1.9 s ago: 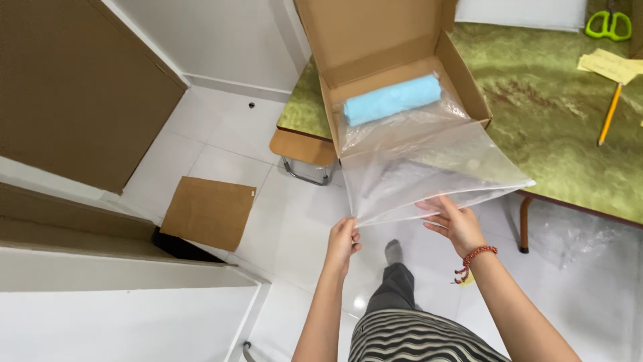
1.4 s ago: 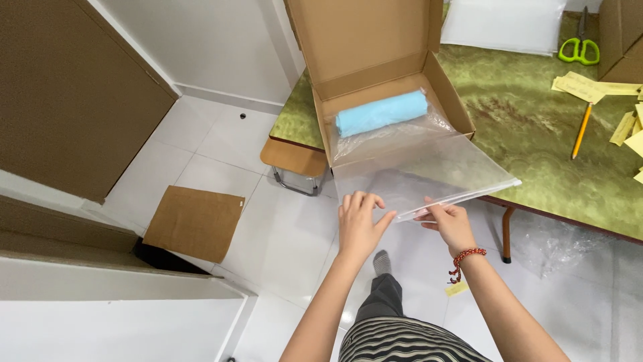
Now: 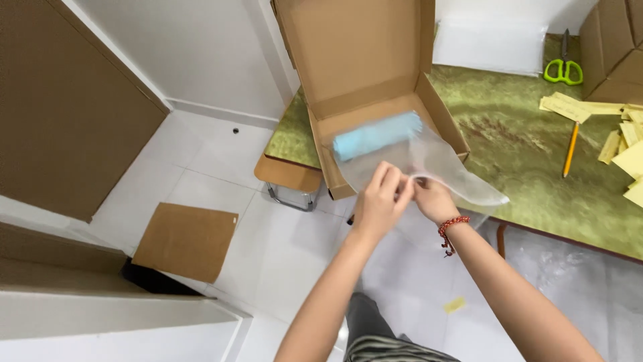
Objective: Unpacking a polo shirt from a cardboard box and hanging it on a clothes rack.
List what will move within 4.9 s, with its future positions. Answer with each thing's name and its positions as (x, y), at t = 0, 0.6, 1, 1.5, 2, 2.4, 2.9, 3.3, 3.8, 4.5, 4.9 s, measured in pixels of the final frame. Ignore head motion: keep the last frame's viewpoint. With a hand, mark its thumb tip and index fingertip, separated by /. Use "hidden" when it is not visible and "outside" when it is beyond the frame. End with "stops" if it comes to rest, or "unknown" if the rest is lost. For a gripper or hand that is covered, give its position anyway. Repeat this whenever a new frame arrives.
light blue polo shirt: (377, 136) (377, 136) (377, 137) (391, 114) (406, 121) (408, 131) (402, 123) (402, 131) (408, 146) (414, 144) (430, 131)
clear plastic zip bag: (412, 164) (429, 191) (428, 195) (439, 166) (435, 140) (416, 143) (393, 148) (398, 144) (395, 150) (398, 157) (385, 147)
left hand: (413, 178)/(400, 188) (329, 146)/(329, 144) (341, 153)/(342, 139) (330, 117)/(316, 132) (308, 107)/(316, 111) (282, 130)/(288, 128) (267, 157)/(269, 161) (282, 89)/(294, 94) (284, 78)/(298, 84) (293, 89)/(297, 91) (274, 97)/(276, 99)
right hand: (409, 182)/(410, 182) (372, 141)/(387, 156) (359, 138)/(377, 160) (378, 102)/(391, 113) (417, 114)/(419, 110) (415, 115)/(420, 110) (409, 109)/(411, 99) (414, 120)/(404, 110) (421, 134)/(411, 122) (426, 136)/(416, 127) (440, 125)/(434, 115)

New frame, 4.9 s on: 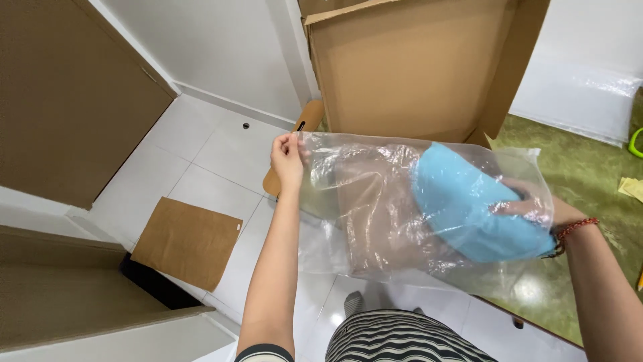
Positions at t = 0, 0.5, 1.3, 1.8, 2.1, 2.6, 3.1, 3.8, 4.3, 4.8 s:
light blue polo shirt: (475, 205) (553, 195) (613, 289) outside outside outside outside outside outside outside
clear plastic zip bag: (417, 211) (397, 201) (390, 226) stops
left hand: (292, 136)/(294, 137) (285, 148)/(286, 150) (622, 344)/(573, 261) outside outside outside outside outside outside outside
right hand: (494, 211)/(485, 188) (569, 203)/(594, 193) (574, 338)/outside outside outside outside outside outside outside outside

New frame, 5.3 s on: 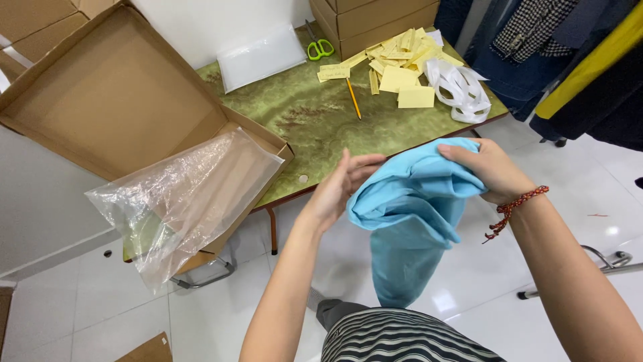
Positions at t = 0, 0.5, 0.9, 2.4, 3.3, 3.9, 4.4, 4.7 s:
light blue polo shirt: (412, 211) (439, 193) (455, 204) outside outside outside outside outside
left hand: (344, 149)/(384, 158) (431, 190)/(415, 149) (461, 181)/(445, 172) outside outside outside outside outside
right hand: (442, 150)/(442, 159) (480, 138)/(453, 128) (534, 161)/(492, 154) outside unknown

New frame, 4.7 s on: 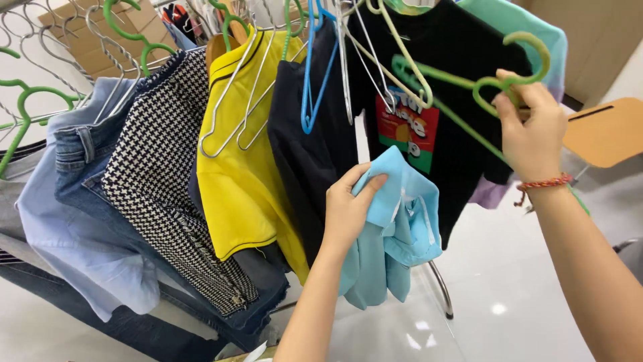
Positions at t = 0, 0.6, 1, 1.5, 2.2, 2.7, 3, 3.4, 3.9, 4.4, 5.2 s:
light blue polo shirt: (390, 229) (396, 274) (395, 264) (429, 261) (433, 261) (425, 235) (406, 234) (412, 251) (413, 255) (423, 249) (422, 260)
green plastic hanger: (487, 109) (555, 225) (554, 211) (539, 209) (503, 219) (496, 200) (488, 204) (475, 207) (476, 218) (476, 219) (469, 207)
left hand: (384, 179)/(380, 167) (387, 192)/(387, 187) (396, 186)/(394, 176) (445, 198)/(436, 185) (488, 206)/(486, 194) (401, 197)/(409, 176) (341, 199)/(344, 187) (385, 161)/(389, 152) (393, 176)/(399, 169) (400, 187)/(401, 185) (435, 207)/(422, 199)
right hand: (502, 102)/(501, 84) (614, 181)/(597, 192) (619, 165)/(600, 180) (580, 168)/(563, 175) (534, 181)/(517, 189) (556, 162)/(532, 172) (553, 163)/(530, 175) (524, 162)/(504, 174) (524, 179)/(504, 191) (528, 178)/(507, 187) (490, 166)/(477, 178)

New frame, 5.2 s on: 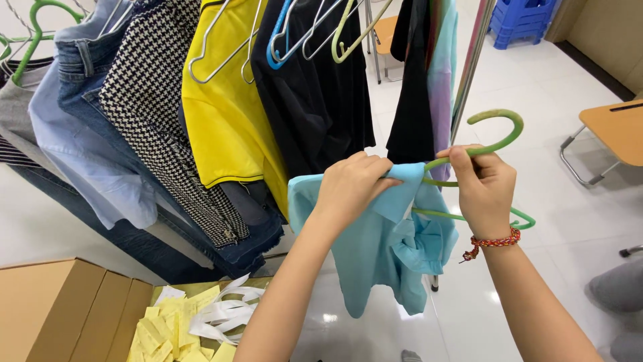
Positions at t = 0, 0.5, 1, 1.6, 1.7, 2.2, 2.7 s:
light blue polo shirt: (377, 231) (363, 228) (361, 238) (360, 235) (356, 235) (356, 241) (362, 256)
green plastic hanger: (432, 186) (420, 168) (359, 189) (344, 179) (345, 184) (340, 198) (343, 205)
left hand: (397, 182)/(385, 172) (370, 175)/(359, 172) (323, 205)/(318, 204) (313, 206)/(305, 210) (314, 210)/(309, 206) (305, 220)/(305, 213) (311, 225)/(310, 217)
right hand: (455, 145)/(442, 156) (420, 220)/(440, 195) (459, 187)/(458, 178) (419, 203)/(428, 201) (409, 224)/(412, 227) (422, 203)/(419, 192) (401, 214)/(398, 199)

